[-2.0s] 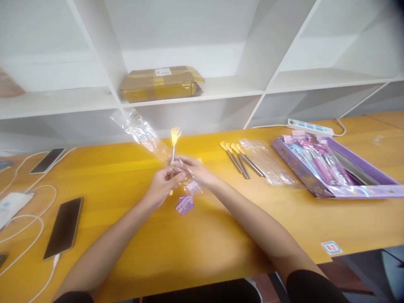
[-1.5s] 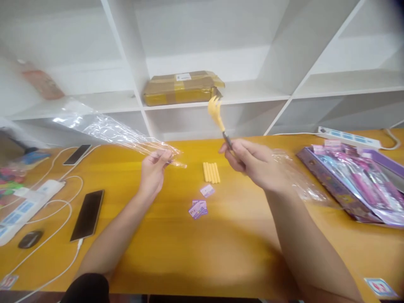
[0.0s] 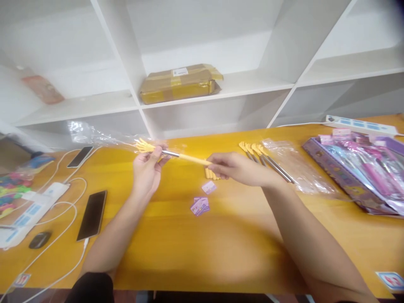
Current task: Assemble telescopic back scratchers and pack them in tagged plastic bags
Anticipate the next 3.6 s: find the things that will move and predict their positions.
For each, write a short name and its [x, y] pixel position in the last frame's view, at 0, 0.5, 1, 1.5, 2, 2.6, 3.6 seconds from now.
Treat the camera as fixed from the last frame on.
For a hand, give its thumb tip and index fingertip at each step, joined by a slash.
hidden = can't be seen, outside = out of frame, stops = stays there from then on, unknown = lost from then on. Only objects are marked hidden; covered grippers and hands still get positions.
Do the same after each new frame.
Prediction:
back scratcher with yellow claw and yellow grip: [178, 156] [156, 161] [162, 151] [170, 150] [178, 150] [179, 153] [201, 166]
clear plastic bag: [115, 139] [149, 157] [164, 151] [168, 147] [175, 148] [175, 146] [199, 158]
left hand: [162, 147]/[161, 149] [190, 164]/[189, 166] [185, 159]/[184, 156] [189, 164]/[192, 163] [195, 170]/[196, 168] [202, 180]/[199, 180] [207, 192]/[201, 200]
right hand: [206, 167]/[214, 174] [190, 167]/[201, 174] [194, 180]/[191, 160] [196, 173]/[196, 174] [193, 169]/[196, 170] [198, 175]/[204, 171] [207, 187]/[215, 197]

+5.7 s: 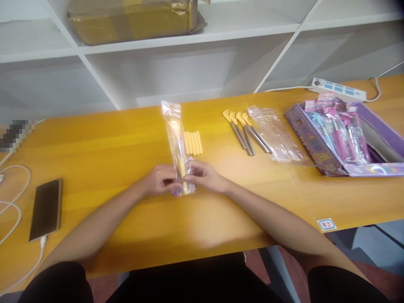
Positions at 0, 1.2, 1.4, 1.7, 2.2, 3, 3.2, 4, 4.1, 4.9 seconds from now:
back scratcher with yellow claw and yellow grip: [180, 156] [177, 212] [178, 215] [181, 222] [186, 220] [189, 223] stops
clear plastic bag: [178, 148] [176, 206] [177, 210] [181, 214] [186, 214] [188, 217] stops
small purple tag: hidden [184, 174] [188, 168] [184, 166] [183, 163] [188, 161] [188, 159] [185, 164] stops
left hand: [178, 181]/[171, 182] [169, 150]/[165, 151] [172, 152]/[168, 155] [178, 158]/[174, 160] [176, 161]/[181, 160] [177, 162]/[182, 158] [177, 161]/[181, 158] [178, 161]/[181, 158] [178, 162]/[182, 158] [181, 167]/[186, 160]
right hand: [184, 181]/[183, 177] [179, 183]/[182, 179] [187, 166]/[185, 160] [191, 167]/[190, 166] [187, 166]/[189, 163] [189, 163]/[191, 165] [189, 163]/[188, 151] [191, 171]/[183, 169] [190, 173]/[183, 171] [190, 160]/[191, 163]

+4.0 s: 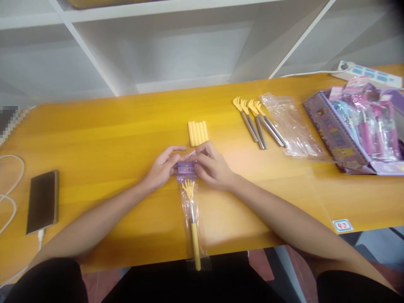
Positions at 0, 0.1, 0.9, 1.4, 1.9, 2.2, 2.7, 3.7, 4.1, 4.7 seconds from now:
back scratcher with yellow claw and yellow grip: [193, 221] [193, 221] [195, 219] [192, 213] [184, 214] [185, 212] [186, 214] [192, 210] [193, 208] [183, 215]
clear plastic bag: [193, 215] [192, 215] [194, 212] [191, 207] [185, 208] [185, 206] [186, 207] [192, 204] [193, 202] [182, 209]
left hand: [181, 154]/[185, 151] [181, 155]/[185, 151] [185, 160]/[190, 153] [188, 163]/[191, 160] [188, 167]/[191, 160] [188, 164]/[188, 158] [190, 167]/[186, 160] [189, 166]/[192, 157] [189, 168]/[192, 155] [187, 164]/[185, 150]
right hand: [196, 165]/[187, 163] [195, 167]/[187, 165] [195, 154]/[196, 156] [197, 160]/[194, 162] [196, 165]/[193, 166] [195, 168]/[194, 166] [187, 168]/[185, 155] [196, 167]/[186, 155] [199, 166]/[190, 154] [191, 205]/[200, 207]

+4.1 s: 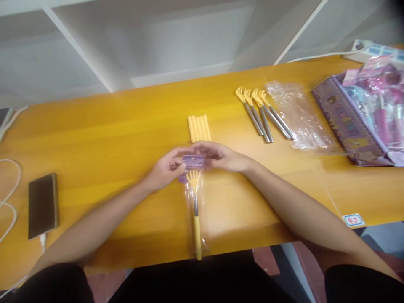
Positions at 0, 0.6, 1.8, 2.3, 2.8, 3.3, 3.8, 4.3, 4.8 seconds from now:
back scratcher with yellow claw and yellow grip: [196, 214] [186, 221] [382, 103] [398, 111] stops
clear plastic bag: [196, 208] [185, 215] [380, 100] [398, 106] stops
small purple tag: [193, 161] [186, 154] hidden [401, 53] stops
telescopic back scratcher with yellow claw: [275, 120] [275, 120] [275, 120] [269, 119] [265, 110] [188, 116] [187, 122] hidden [183, 123]
yellow handle sleeve: [207, 128] [207, 128] [207, 128] [207, 128] [207, 128] [207, 128] [209, 134] [167, 181] [166, 165]
left hand: [190, 167]/[193, 153] [188, 163]/[185, 148] [182, 161]/[188, 153] [187, 165]/[188, 165] [188, 166]/[187, 166] [188, 166]/[187, 166] [188, 165]/[187, 166] [184, 160]/[183, 168] [181, 167]/[165, 170]
right hand: [201, 165]/[191, 152] [194, 205]/[203, 207] [362, 102]/[389, 90] [265, 113]/[269, 116] [268, 110]/[271, 114] [204, 116]/[209, 117] [205, 123]/[211, 130] [178, 115]/[197, 132] [173, 116]/[182, 139]

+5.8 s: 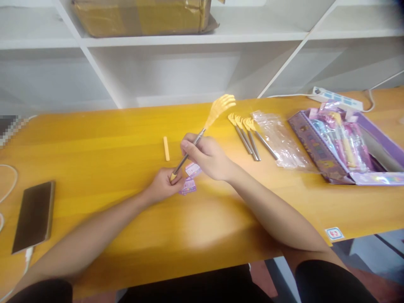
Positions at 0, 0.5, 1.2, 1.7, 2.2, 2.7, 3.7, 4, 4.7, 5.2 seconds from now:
telescopic back scratcher with yellow claw: [196, 141] [196, 145] [204, 138] [223, 130] [235, 133] [227, 138] [211, 143] [207, 144] [202, 148] [195, 152]
yellow handle sleeve: [173, 178] [174, 183] [174, 178] [178, 169] [182, 171] [181, 172] stops
left hand: [185, 182]/[169, 182] [184, 187]/[169, 188] [185, 177]/[176, 180] [185, 170]/[181, 177] [187, 170]/[189, 172] stops
right hand: [180, 141]/[189, 156] [179, 154]/[185, 168] [189, 143]/[188, 157] [248, 83]/[225, 120] [269, 85]/[274, 100] [261, 93]/[272, 104] [249, 101]/[256, 114] [243, 105]/[247, 119] [226, 117]/[232, 129] [221, 122]/[227, 133]

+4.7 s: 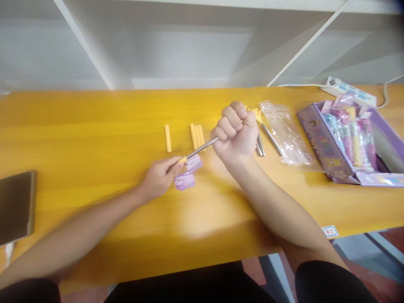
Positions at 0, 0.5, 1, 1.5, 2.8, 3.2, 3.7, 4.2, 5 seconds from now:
telescopic back scratcher with yellow claw: [211, 142] [204, 146] [201, 148] [196, 144] [184, 128] [227, 132] [227, 137] [226, 135] [183, 150]
yellow handle sleeve: [176, 165] [176, 166] [177, 165] [174, 162] [103, 125] [82, 121] [85, 121] [117, 137] [156, 155]
left hand: [183, 164]/[187, 165] [183, 163]/[186, 167] [185, 163]/[185, 170] [182, 159]/[183, 165] [118, 124]/[121, 125] [106, 127]/[108, 125] [103, 125]/[105, 127] unknown
right hand: [236, 104]/[241, 119] [228, 110]/[235, 123] [225, 110]/[228, 127] [220, 101]/[216, 117] [245, 133]/[237, 129] [344, 142]/[337, 144] [339, 155]/[335, 155] [342, 149]/[332, 151] [216, 147]/[202, 148]

